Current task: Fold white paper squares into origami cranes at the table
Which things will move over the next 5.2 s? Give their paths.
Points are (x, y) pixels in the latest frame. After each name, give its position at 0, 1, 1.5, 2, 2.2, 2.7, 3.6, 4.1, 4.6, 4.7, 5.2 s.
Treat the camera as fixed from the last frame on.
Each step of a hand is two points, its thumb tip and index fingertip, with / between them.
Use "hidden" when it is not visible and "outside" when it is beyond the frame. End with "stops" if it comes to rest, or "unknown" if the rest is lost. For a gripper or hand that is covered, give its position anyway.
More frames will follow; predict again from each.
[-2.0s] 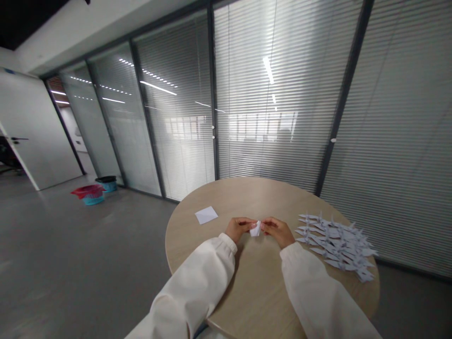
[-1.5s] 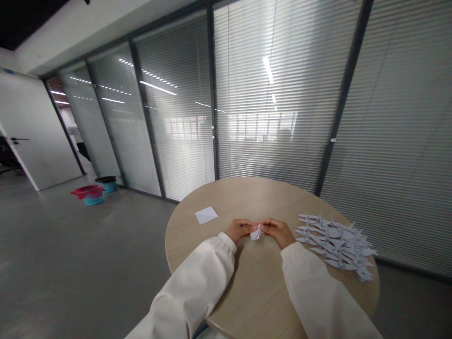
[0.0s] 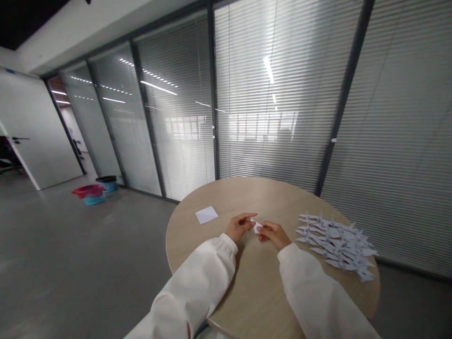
left hand: (256, 224)/(256, 216) (256, 222)/(256, 221) (257, 225)/(257, 224) (258, 226)/(258, 225) (256, 224)/(256, 222) (258, 225)/(257, 217) (254, 221)/(258, 223) (254, 222)/(259, 225) (256, 223)/(255, 223) (256, 222)/(254, 223) (256, 222)/(255, 228)

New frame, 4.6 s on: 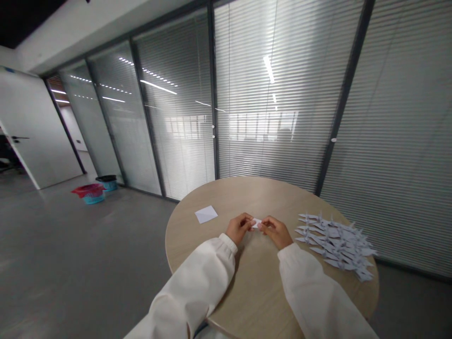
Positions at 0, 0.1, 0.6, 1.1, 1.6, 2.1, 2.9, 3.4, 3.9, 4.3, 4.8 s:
left hand: (256, 222)/(255, 223) (256, 222)/(254, 222) (255, 222)/(255, 228) (259, 227)/(258, 235) (258, 231)/(258, 238) (262, 233)/(264, 240) (261, 232)/(265, 238) (260, 229)/(265, 239) (255, 223)/(261, 231) (254, 224)/(254, 229) (255, 225)/(256, 228)
right hand: (260, 225)/(261, 228) (259, 226)/(260, 230) (260, 225)/(262, 232) (260, 223)/(259, 234) (260, 224)/(262, 237) (260, 225)/(261, 238) (261, 226)/(265, 240) (264, 222)/(268, 235) (262, 225)/(267, 239) (257, 234)/(257, 227) (253, 241)/(254, 235)

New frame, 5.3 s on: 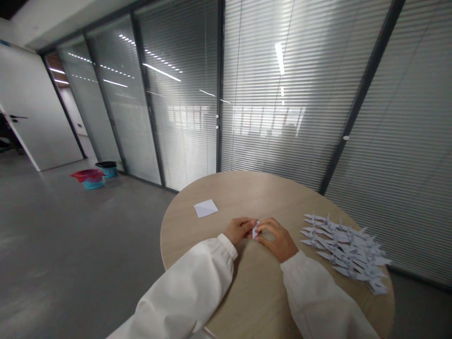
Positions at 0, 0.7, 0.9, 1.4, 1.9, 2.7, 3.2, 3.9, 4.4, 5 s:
right hand: (257, 237)/(256, 232) (263, 227)/(261, 229) (268, 224)/(265, 225) (266, 224)/(266, 223) (259, 229)/(260, 234) (261, 228)/(260, 237) (260, 228)/(259, 236) (257, 231)/(259, 234) (258, 237)/(255, 229) (256, 238)/(255, 232)

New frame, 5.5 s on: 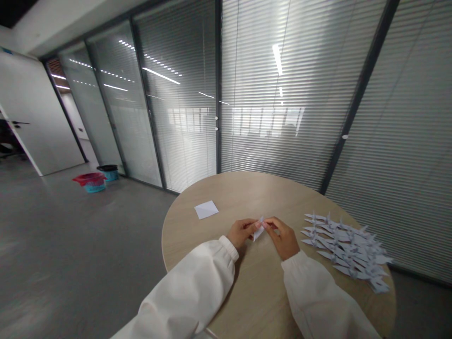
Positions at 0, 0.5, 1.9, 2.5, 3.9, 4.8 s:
right hand: (266, 224)/(262, 225) (268, 222)/(266, 225) (263, 226)/(262, 232) (260, 228)/(260, 232) (259, 231)/(257, 236) (260, 229)/(258, 238)

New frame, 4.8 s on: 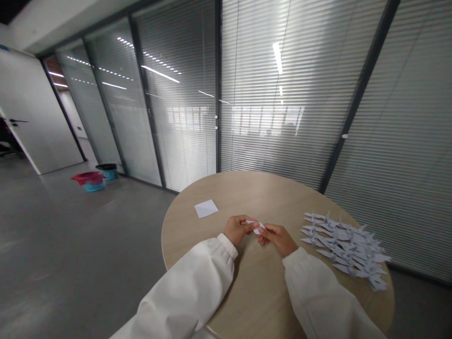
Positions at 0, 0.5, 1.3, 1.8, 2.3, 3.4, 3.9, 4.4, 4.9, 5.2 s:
right hand: (260, 228)/(258, 237) (263, 225)/(261, 233) (260, 231)/(260, 227) (260, 230)/(259, 227) (261, 228)/(261, 226) (263, 226)/(264, 227) (263, 227)/(268, 215) (262, 226)/(265, 217) stops

